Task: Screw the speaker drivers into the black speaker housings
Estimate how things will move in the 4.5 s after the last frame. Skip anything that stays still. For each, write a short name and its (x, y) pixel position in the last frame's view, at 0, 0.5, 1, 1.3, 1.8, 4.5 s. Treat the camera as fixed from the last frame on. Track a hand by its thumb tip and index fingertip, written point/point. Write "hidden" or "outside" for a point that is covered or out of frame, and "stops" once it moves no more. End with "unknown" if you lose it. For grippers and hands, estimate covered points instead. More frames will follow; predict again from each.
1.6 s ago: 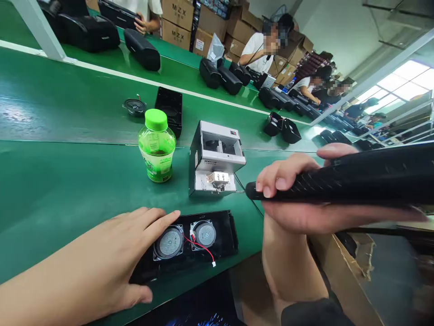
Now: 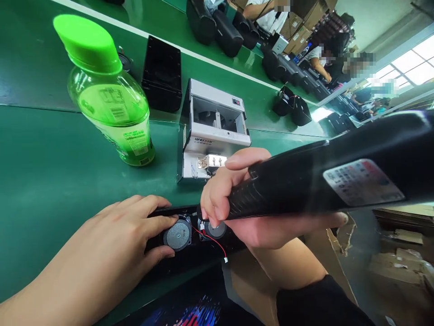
left hand: (169, 237)/(177, 226) (164, 245)/(177, 226) (168, 242)/(178, 224) (169, 243)/(177, 222) (166, 240)/(177, 222) (187, 253)/(189, 237)

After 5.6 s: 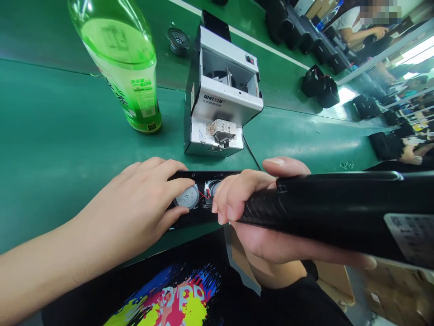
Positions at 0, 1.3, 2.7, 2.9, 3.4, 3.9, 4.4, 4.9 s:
left hand: (183, 202)/(190, 194) (185, 209)/(197, 213) (180, 201)/(190, 191) (180, 202)/(189, 191) (179, 205)/(188, 188) (182, 204)/(187, 188) (160, 190)/(172, 157) (162, 204)/(169, 151)

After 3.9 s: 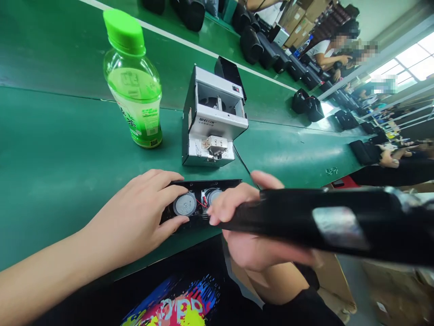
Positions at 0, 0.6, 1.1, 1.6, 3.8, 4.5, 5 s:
black electric screwdriver: (307, 161) (324, 63) (358, 89) hidden (208, 144) (366, 55) (360, 65)
black speaker housing with two drivers: (195, 205) (193, 204) (191, 206) (191, 205) (186, 208) (192, 203) (192, 204)
left hand: (182, 211)/(186, 196) (162, 198)/(173, 169) (163, 212)/(170, 164) (161, 259)/(181, 168) (170, 254)/(178, 187) (161, 248)/(177, 172) (163, 247)/(179, 173)

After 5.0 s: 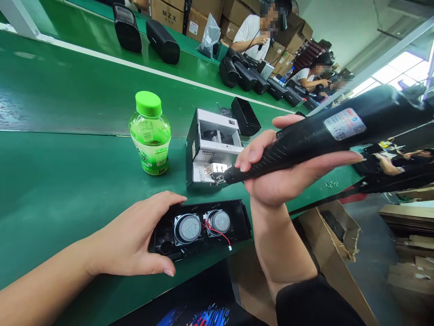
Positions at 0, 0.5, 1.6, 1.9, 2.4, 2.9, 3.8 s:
black electric screwdriver: (312, 138) (310, 131) (243, 222) (194, 289) (186, 282) outside outside
left hand: (171, 276)/(185, 199) (172, 275)/(185, 200) (168, 302)/(190, 205) (176, 287)/(192, 212) (174, 275)/(191, 213) (175, 273)/(192, 213) (177, 277)/(193, 211)

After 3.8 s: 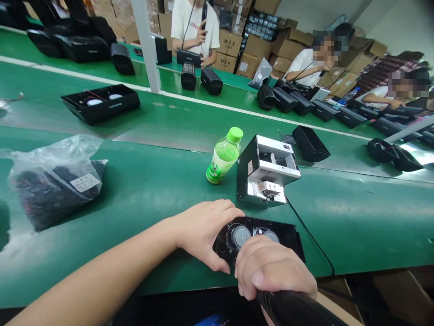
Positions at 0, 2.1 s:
black electric screwdriver: (288, 306) (310, 169)
black speaker housing with two drivers: (254, 243) (241, 245)
left hand: (228, 276)/(244, 221) (210, 217)/(226, 211)
right hand: (263, 313)/(253, 288) (311, 174)/(307, 164)

